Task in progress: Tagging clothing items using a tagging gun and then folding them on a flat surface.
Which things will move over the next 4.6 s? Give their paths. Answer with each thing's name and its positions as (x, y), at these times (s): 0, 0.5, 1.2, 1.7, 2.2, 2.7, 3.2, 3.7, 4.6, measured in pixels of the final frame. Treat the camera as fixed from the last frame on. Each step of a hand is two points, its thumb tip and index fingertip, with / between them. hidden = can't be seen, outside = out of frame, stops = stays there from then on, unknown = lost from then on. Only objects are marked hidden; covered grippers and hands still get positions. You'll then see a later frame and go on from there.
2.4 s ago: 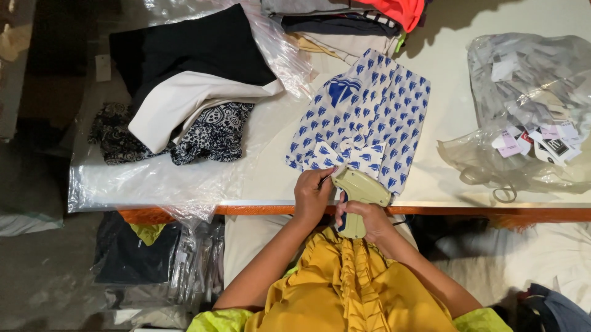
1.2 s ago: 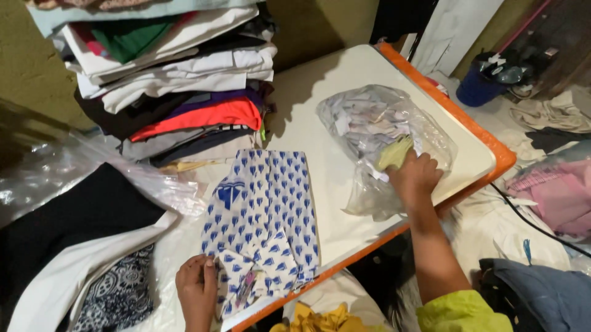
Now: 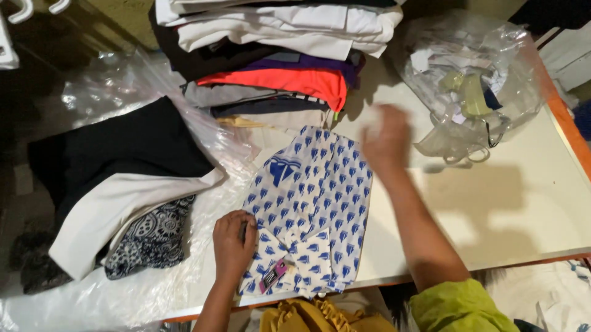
white shirt with blue sailboat print: (307, 212) (328, 223) (363, 215) (373, 219) (475, 210) (374, 203) stops
folded black and white garment: (125, 180) (125, 180) (125, 180) (125, 180) (125, 180) (125, 180) (125, 180) (130, 183) (265, 231)
left hand: (251, 224)/(251, 220) (241, 232)/(242, 227) (241, 233)/(242, 226) (237, 235)/(241, 227) (237, 234)/(239, 226) (232, 244)/(234, 238) (241, 235)/(241, 230) (227, 222)/(212, 208) (213, 234)/(216, 214)
right hand: (367, 129)/(378, 106) (367, 159)/(384, 148) (434, 183)/(453, 177) (428, 196)/(455, 188) (527, 180)/(552, 180) (387, 118)/(420, 98) (260, 170)/(264, 163) (199, 157)/(201, 158) (335, 216)/(332, 203)

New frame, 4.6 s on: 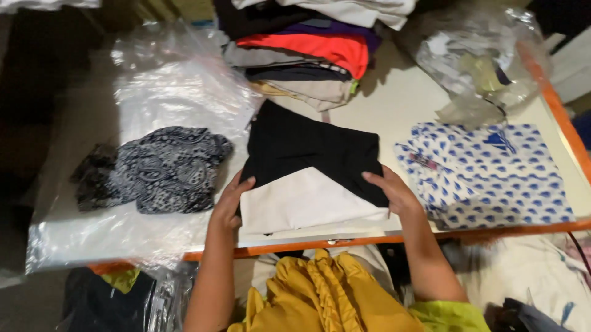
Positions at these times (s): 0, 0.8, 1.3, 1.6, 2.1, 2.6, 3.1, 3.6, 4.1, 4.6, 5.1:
folded black and white garment: (312, 171) (502, 165) (458, 165) (455, 172) stops
navy paisley pants: (162, 171) (162, 171) (162, 171) (167, 185) (275, 207) (318, 190) (238, 127) (272, 162) (286, 160) (289, 87) (280, 166)
left hand: (254, 181)/(254, 167) (412, 188)/(401, 165) (302, 185)/(298, 169) (208, 199)/(199, 185) (264, 221)/(249, 209) (282, 202)/(262, 176) (24, 177)/outside (174, 236)/(160, 229) (153, 241)/(135, 224) (113, 109)/(81, 82) (161, 199)/(151, 191)
right hand: (365, 176)/(361, 167) (561, 183)/(581, 167) (478, 163)/(487, 152) (353, 182)/(350, 167) (318, 182)/(308, 165) (360, 174)/(337, 144) (422, 75)/(426, 70) (340, 170)/(341, 161) (265, 171)/(254, 160) (437, 24)/(431, 9) (290, 239)/(285, 233)

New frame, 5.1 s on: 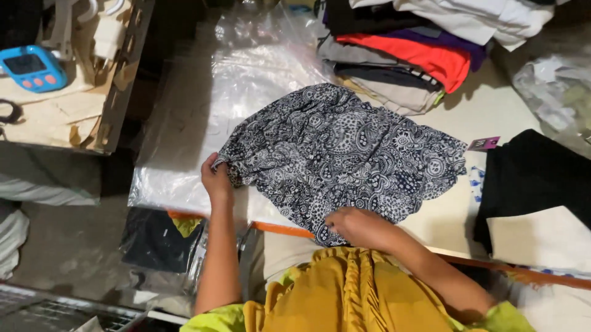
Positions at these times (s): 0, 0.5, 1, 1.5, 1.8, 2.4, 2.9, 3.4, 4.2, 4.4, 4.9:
navy paisley pants: (340, 159) (340, 162) (361, 148) (366, 48) (336, 161) (351, 155) (316, 166) (327, 64) (326, 161) stops
left hand: (223, 162)/(215, 153) (213, 162)/(207, 150) (235, 122)/(238, 105) (169, 20)/outside (216, 155)/(213, 142) (275, 204)/(270, 195) (176, 175)/(169, 177) (110, 39)/(116, 12) (218, 204)/(214, 184) (227, 188)/(212, 180) (196, 195)/(185, 200)
right hand: (333, 231)/(329, 224) (316, 208)/(323, 188) (439, 120)/(435, 107) (528, 122)/(522, 84) (329, 242)/(318, 230) (347, 202)/(337, 173) (501, 132)/(503, 127) outside (434, 186)/(438, 180) (427, 170)/(445, 162) (477, 197)/(490, 197)

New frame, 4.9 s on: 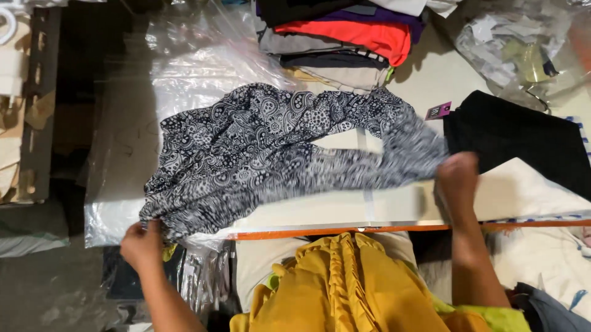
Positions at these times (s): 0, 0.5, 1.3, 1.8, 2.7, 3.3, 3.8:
navy paisley pants: (282, 152) (277, 161) (279, 162) (266, 157) (313, 166) (298, 188) (300, 183)
left hand: (154, 219)/(143, 226) (166, 220)/(154, 227) (168, 223)/(150, 225) (165, 224)/(149, 225) (259, 230)/(250, 217) (199, 239)/(192, 230) (208, 236)/(205, 221)
right hand: (433, 160)/(445, 157) (402, 140)/(421, 131) (414, 139)/(430, 130) (311, 127)/(309, 120) (268, 217)/(234, 211) (293, 167)/(289, 142) (320, 135)/(316, 129)

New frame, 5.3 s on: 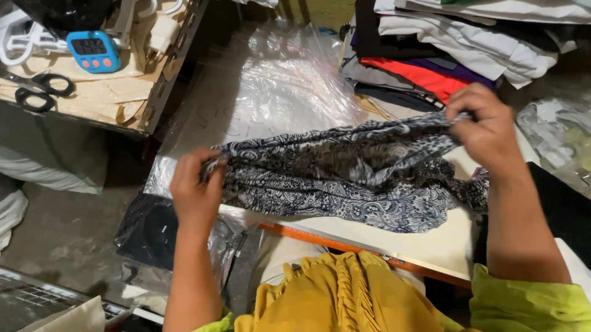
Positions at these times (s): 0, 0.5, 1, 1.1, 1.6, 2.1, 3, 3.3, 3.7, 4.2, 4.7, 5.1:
navy paisley pants: (346, 175) (331, 190) (334, 196) (331, 197) (328, 197) (299, 184) (327, 174) (329, 172) (324, 178) (284, 196) (308, 196) (309, 190)
left hand: (219, 166)/(213, 158) (251, 168)/(248, 156) (274, 216)/(273, 211) (274, 214)/(274, 202) (261, 206)/(265, 188) (219, 192)/(210, 186) (325, 236)/(327, 215) (316, 232)/(317, 213) (237, 200)/(232, 186) (194, 191)/(181, 192) (243, 164)/(238, 143) (246, 128)/(244, 123)
right hand: (454, 130)/(454, 126) (407, 114)/(401, 106) (377, 191)/(378, 180) (368, 185)/(367, 169) (372, 146)/(371, 140) (306, 92)/(306, 81) (334, 106)/(325, 102) (338, 101)/(332, 94) (367, 95)/(374, 84) (264, 102)/(273, 73) (426, 189)/(430, 176) (519, 180)/(512, 172)

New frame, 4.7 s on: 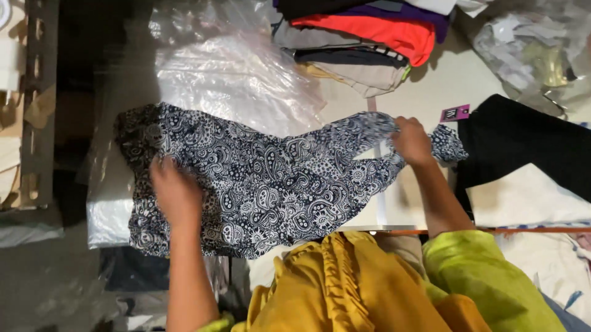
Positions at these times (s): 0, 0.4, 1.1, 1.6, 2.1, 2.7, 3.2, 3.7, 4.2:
white shirt with blue sailboat print: (545, 227) (545, 227) (545, 227) (545, 227) (545, 227) (545, 227) (545, 227) (545, 227) outside
folded black and white garment: (526, 161) (526, 161) (526, 161) (526, 161) (526, 161) (526, 161) (526, 161) (526, 161) (554, 167)
navy paisley pants: (268, 184) (268, 177) (261, 154) (272, 155) (276, 155) (273, 138) (271, 147) (274, 148) (263, 157)
left hand: (183, 176)/(166, 156) (173, 131)/(169, 126) (203, 187)/(192, 175) (160, 231)/(152, 230) (119, 246)/(128, 237) (128, 218)/(134, 216) (99, 200)/(104, 196) (86, 194)/(95, 176) (131, 218)/(106, 216)
right hand: (391, 136)/(392, 120) (483, 98)/(475, 91) (423, 163)/(414, 147) (496, 146)/(489, 146) (545, 133)/(534, 136) (461, 131)/(468, 128) (395, 137)/(390, 135) (480, 131)/(484, 125) (457, 166)/(474, 141)

